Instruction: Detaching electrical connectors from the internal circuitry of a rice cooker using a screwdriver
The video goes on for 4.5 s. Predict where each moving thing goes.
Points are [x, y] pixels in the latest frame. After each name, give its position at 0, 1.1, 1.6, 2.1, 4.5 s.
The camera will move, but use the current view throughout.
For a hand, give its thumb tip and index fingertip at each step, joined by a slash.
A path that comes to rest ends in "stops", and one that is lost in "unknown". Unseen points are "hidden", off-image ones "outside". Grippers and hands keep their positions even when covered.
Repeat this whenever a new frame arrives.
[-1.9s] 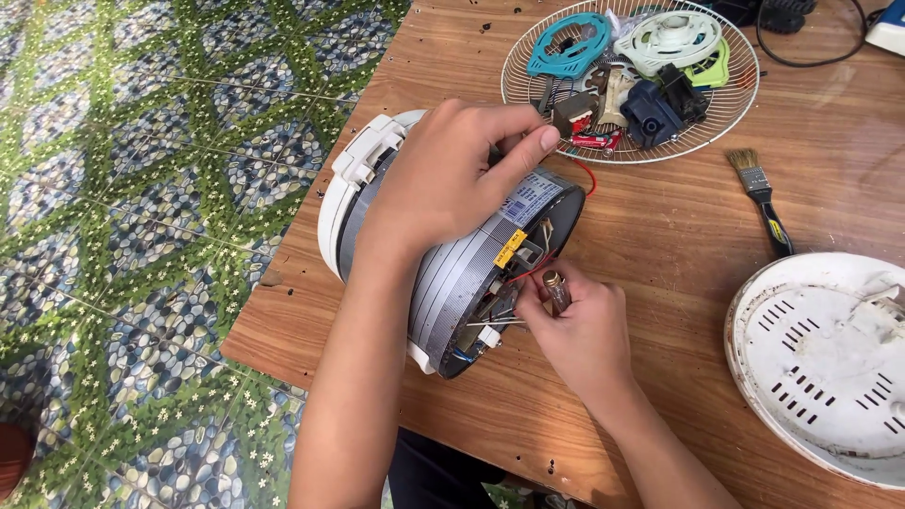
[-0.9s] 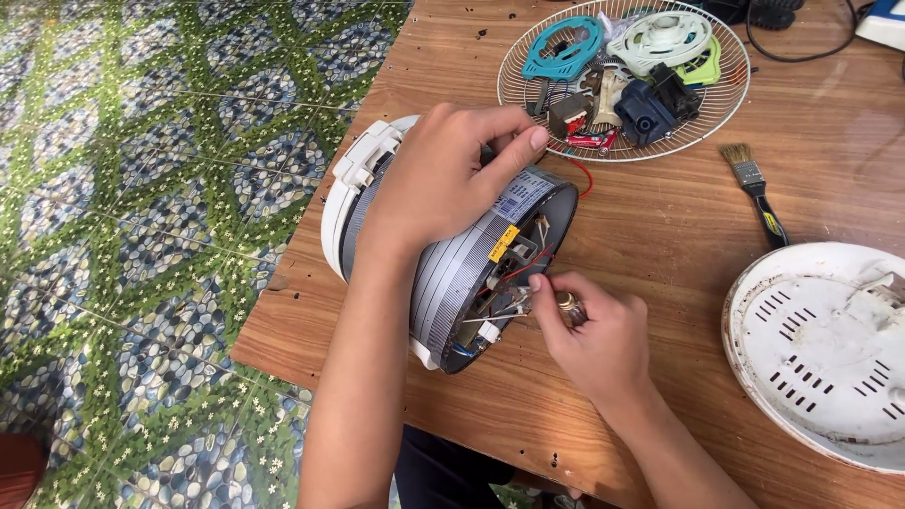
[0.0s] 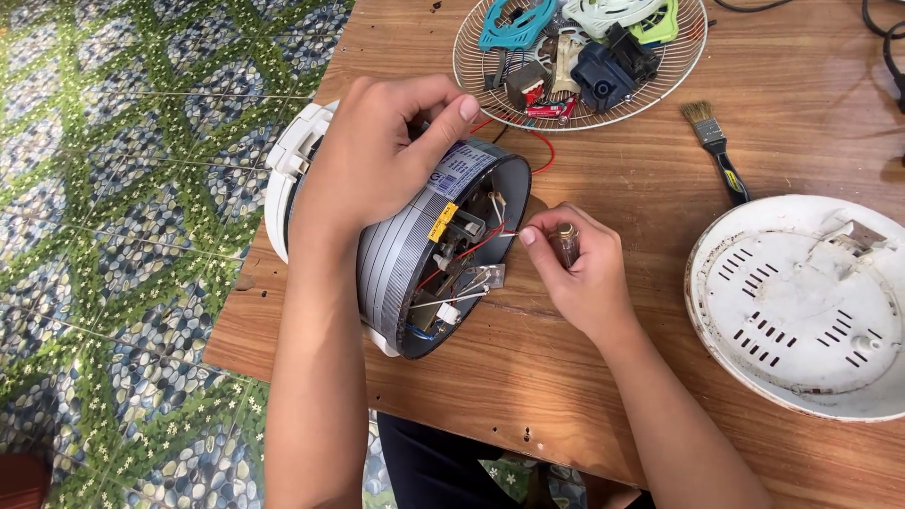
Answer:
gray and white rice cooker: [396, 229] [391, 230] [396, 217] [402, 218] [440, 182]
clear-handled tester screwdriver: [567, 245] [660, 227] [611, 301] [551, 295] [520, 300]
left hand: [470, 109]/[465, 125] [467, 104]/[459, 126] [471, 106]/[463, 123] [497, 100]/[472, 132] [456, 138]/[441, 132]
right hand: [527, 237]/[531, 240] [743, 213]/[668, 205] [594, 321]/[630, 290] [561, 317]/[562, 292] [539, 308]/[537, 291]

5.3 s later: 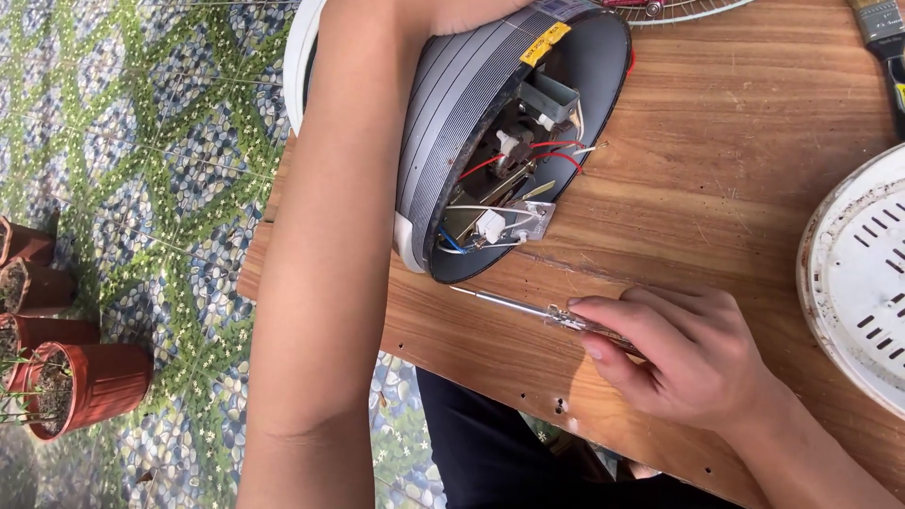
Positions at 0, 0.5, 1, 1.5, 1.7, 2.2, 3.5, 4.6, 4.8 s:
gray and white rice cooker: [452, 120] [451, 129] [450, 127] [449, 124] [452, 126] [452, 125] [440, 115] [433, 119] [433, 123]
clear-handled tester screwdriver: [561, 317] [546, 254] [557, 245] [560, 247] [561, 249] [562, 245] [539, 225] stops
right hand: [580, 330]/[582, 304] [566, 272]/[562, 241] [578, 266]/[570, 241] [581, 262]/[569, 242] [579, 266]/[566, 244] [582, 263]/[570, 242] [537, 235]/[582, 259] [547, 217]/[590, 236] [540, 223]/[585, 244]

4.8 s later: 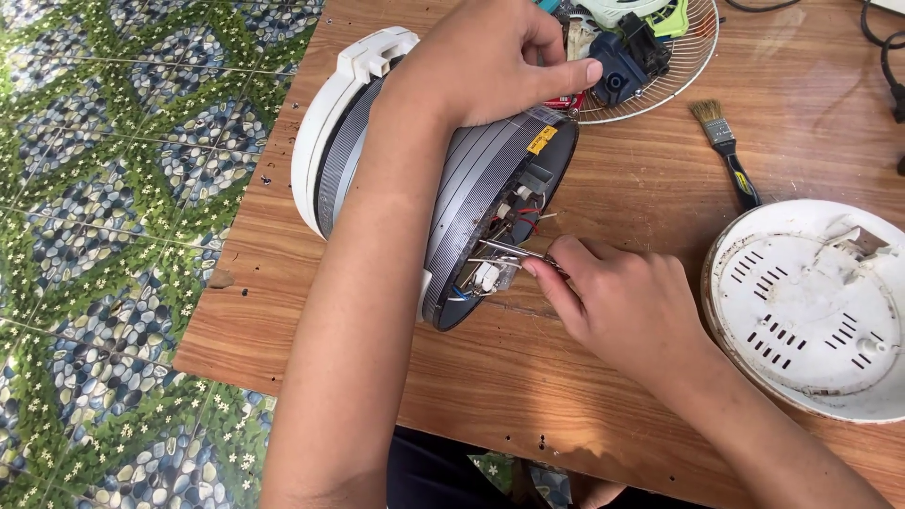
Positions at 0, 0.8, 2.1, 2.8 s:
clear-handled tester screwdriver: [540, 260] [539, 258] [515, 253] [578, 269]
left hand: [588, 77]/[549, 86] [591, 81]/[552, 82] [588, 76]/[541, 85] [583, 55]/[548, 72]
right hand: [538, 260]/[574, 276] [532, 262]/[557, 298] [510, 253]/[539, 294] [584, 282]/[585, 276]

